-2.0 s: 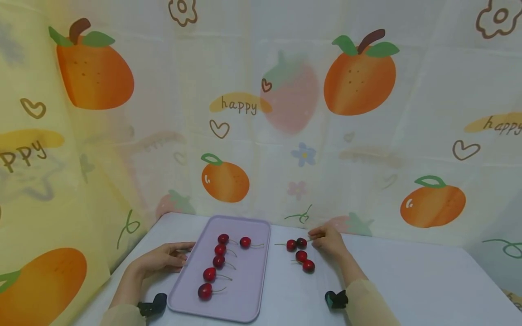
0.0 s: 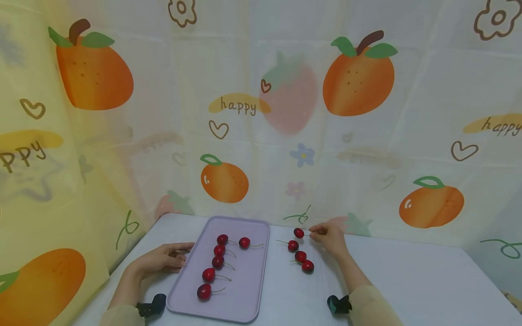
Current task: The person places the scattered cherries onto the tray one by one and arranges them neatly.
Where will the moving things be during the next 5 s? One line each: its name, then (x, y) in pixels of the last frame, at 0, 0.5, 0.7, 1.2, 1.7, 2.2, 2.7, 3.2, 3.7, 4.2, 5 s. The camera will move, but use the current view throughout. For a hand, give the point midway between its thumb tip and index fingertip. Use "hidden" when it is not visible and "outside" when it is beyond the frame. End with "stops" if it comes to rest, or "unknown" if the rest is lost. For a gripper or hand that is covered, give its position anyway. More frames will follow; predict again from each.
red cherry with stem: (299, 233) (289, 231) (284, 231) (269, 231) (255, 236) (245, 243) (242, 250) (245, 253) stops
right hand: (305, 232) (296, 230) (291, 230) (277, 229) (263, 233) (253, 238) (250, 244) stops

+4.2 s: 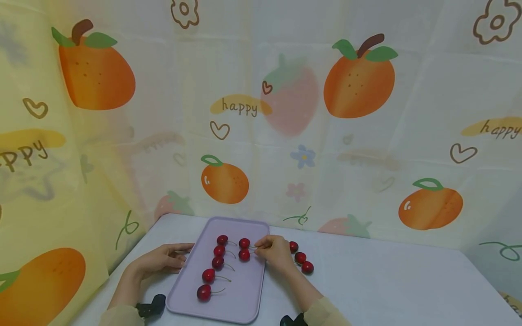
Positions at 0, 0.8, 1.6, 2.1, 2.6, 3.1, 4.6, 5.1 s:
right hand: (251, 248) (251, 245) (262, 233) (282, 231) (298, 235) (304, 245) (286, 244) (286, 242)

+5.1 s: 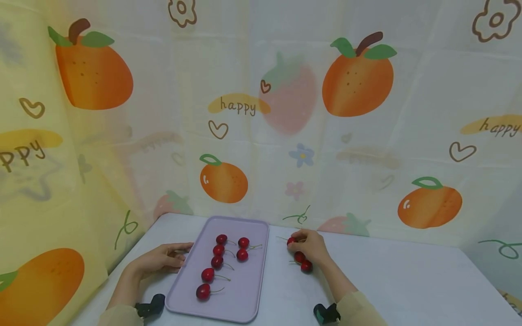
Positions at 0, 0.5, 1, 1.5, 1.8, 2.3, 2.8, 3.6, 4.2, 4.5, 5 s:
red cherry with stem: (291, 242) (286, 238) (280, 236) (273, 238) (266, 242) (255, 251) (245, 259) (242, 266) stops
right hand: (285, 241) (280, 235) (275, 232) (269, 234) (262, 238) (251, 247) (242, 255) (240, 261) (236, 262) (237, 261) (241, 255)

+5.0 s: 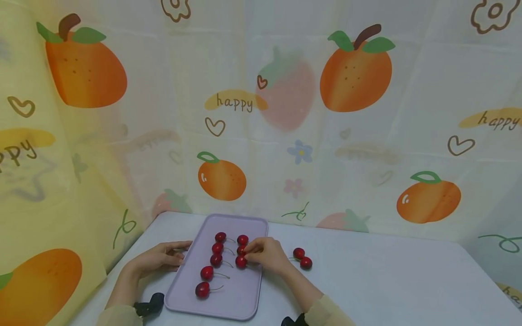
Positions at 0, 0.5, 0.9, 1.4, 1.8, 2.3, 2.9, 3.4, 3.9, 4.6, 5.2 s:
red cherry with stem: (299, 254) (299, 254) (299, 254) (299, 254) (299, 254) (299, 254) (298, 253) (298, 253) (298, 247) (290, 243) (277, 245)
right hand: (240, 253) (250, 246) (263, 241) (287, 234) (296, 238) (294, 247) (293, 251) (293, 251) (293, 246) (285, 241) (272, 243)

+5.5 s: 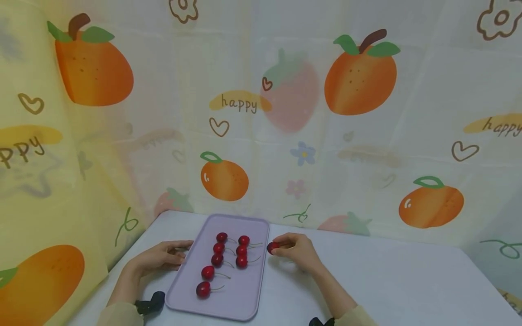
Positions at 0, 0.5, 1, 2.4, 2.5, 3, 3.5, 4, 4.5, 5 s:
red cherry with stem: (272, 248) (256, 256) (243, 269) (241, 276) stops
right hand: (268, 245) (250, 254) (237, 268) (236, 274) (236, 274) (237, 273) (239, 268) (249, 255) (276, 246) (298, 246)

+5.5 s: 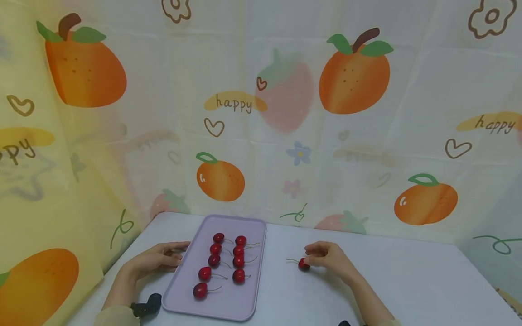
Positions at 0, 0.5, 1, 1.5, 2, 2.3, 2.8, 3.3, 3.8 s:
red cherry with stem: (303, 264) (304, 264) (303, 264) (303, 263) (303, 259) (302, 256) (294, 251) (285, 253) (272, 260)
right hand: (300, 253) (299, 259) (297, 261) (297, 261) (297, 256) (295, 252) (289, 248) (278, 249) (267, 256)

